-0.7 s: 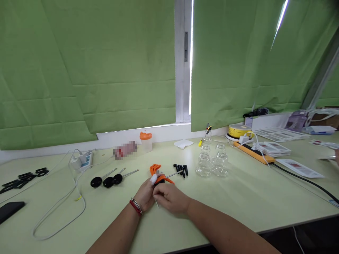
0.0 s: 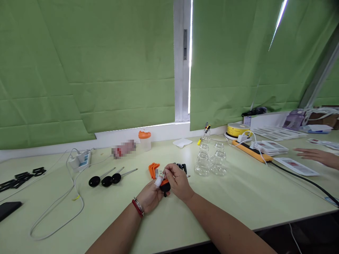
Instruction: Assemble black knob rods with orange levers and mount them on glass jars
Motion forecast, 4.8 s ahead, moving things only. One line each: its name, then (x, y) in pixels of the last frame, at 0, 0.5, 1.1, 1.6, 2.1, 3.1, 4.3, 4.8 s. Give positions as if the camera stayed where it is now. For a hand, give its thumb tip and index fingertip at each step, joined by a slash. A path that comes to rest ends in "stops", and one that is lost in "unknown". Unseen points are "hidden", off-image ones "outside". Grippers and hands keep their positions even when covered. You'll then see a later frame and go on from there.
black knob rod with orange lever: (165, 186) (165, 187) (163, 187) (162, 185) (159, 186) (151, 176) stops
short metal tube: (164, 177) (163, 179) hidden hidden hidden (159, 180) stops
black plastic spout piece: (185, 169) (185, 169) (185, 169) (185, 169) (185, 169) (186, 166) (165, 179) (165, 180)
right hand: (167, 171)/(165, 172) (166, 174)/(162, 175) (165, 180)/(163, 184) (160, 193)/(159, 186) (159, 196)/(155, 184) (188, 169)/(187, 167) (167, 180)/(163, 180) (166, 181)/(163, 180)

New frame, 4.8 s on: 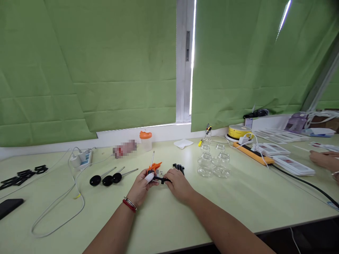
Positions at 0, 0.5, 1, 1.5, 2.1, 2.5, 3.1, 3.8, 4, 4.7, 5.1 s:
black knob rod with orange lever: (151, 175) (151, 176) (151, 176) (150, 175) (151, 173) (156, 171) (160, 173) (160, 176) (161, 181) (154, 179) (155, 188)
black plastic spout piece: (165, 180) (165, 181) (164, 181) (163, 180) (162, 181) (162, 181) (166, 189) (165, 192) (166, 194) (158, 186) hidden
left hand: (154, 173)/(156, 171) (159, 182)/(157, 173) (158, 182)/(157, 173) (158, 182)/(157, 173) (157, 179)/(150, 166) (167, 190)/(155, 161) (169, 197)/(158, 162) (168, 197)/(164, 165) (169, 201)/(165, 167) (162, 189)/(158, 164) (155, 181)/(160, 171)
right hand: (166, 181)/(163, 180) (166, 182)/(164, 181) (166, 184)/(163, 182) (166, 184)/(162, 181) (163, 185)/(157, 179) (164, 181)/(159, 178) (164, 184)/(159, 182) (162, 185)/(158, 186) (160, 187)/(159, 190) (167, 176)/(164, 178) (165, 179)/(164, 181)

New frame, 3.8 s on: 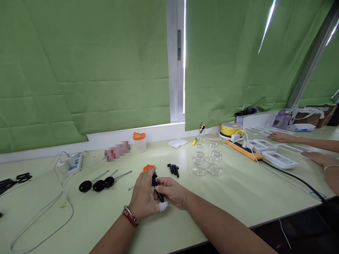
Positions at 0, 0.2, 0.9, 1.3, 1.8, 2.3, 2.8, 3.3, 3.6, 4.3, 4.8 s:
black knob rod with orange lever: (154, 179) (155, 183) (148, 182) (149, 191) (151, 193) stops
black plastic spout piece: (159, 195) (160, 197) (152, 189) hidden hidden hidden hidden hidden hidden hidden hidden
left hand: (162, 199)/(158, 167) (164, 204)/(159, 168) (156, 192)/(152, 166) (149, 184)/(154, 173) (155, 182)/(159, 178) (156, 182)/(160, 178) (156, 181)/(161, 181) (157, 181)/(158, 188) stops
right hand: (156, 188)/(152, 188) (155, 189)/(154, 193) (162, 177)/(159, 180) (160, 181)/(159, 182) (163, 182)/(161, 184) (164, 183)/(162, 183) (158, 184)/(157, 182) (155, 189)/(156, 187) (154, 190)/(155, 186) stops

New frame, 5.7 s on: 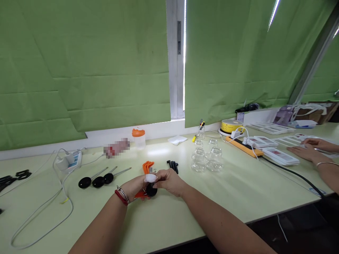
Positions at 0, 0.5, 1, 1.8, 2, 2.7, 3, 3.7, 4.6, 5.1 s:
black knob rod with orange lever: (151, 190) (151, 190) (151, 190) (151, 190) (151, 190) (151, 190) (151, 189) (151, 176) (158, 182) (151, 180)
left hand: (157, 180)/(157, 184) (156, 180)/(159, 183) (156, 179)/(157, 184) (156, 178)/(158, 184) (156, 178)/(159, 183) (156, 178)/(161, 181) (156, 178)/(160, 181) (159, 179)/(157, 164) (167, 195)/(163, 165) (154, 174)/(154, 163)
right hand: (154, 189)/(154, 183) (155, 188)/(153, 184) (154, 190)/(156, 183) (154, 189)/(154, 183) (154, 189)/(154, 183) (155, 188)/(155, 184) (155, 188)/(157, 183) (159, 174)/(156, 183) (161, 172)/(157, 176) (162, 169)/(162, 168)

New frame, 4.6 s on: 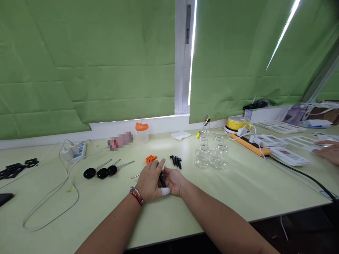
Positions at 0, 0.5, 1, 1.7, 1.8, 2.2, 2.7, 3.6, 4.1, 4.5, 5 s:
black plastic spout piece: (163, 182) (161, 177) (159, 171) hidden hidden hidden hidden hidden hidden hidden hidden
left hand: (169, 189)/(166, 160) (157, 168)/(157, 157) (162, 163)/(168, 166) (166, 167)/(170, 169) (166, 167)/(171, 168) (167, 168)/(171, 169) (167, 169)/(171, 169) (166, 168)/(171, 169) stops
right hand: (163, 166)/(160, 171) (165, 164)/(165, 162) (168, 168)/(167, 168) (164, 173)/(164, 170) stops

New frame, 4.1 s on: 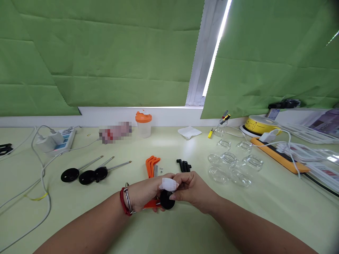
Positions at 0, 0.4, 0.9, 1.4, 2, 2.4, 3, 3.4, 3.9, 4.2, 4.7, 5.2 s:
left hand: (177, 188)/(180, 188) (175, 188)/(179, 188) (175, 186)/(178, 187) (175, 184)/(177, 189) (174, 181)/(180, 184) stops

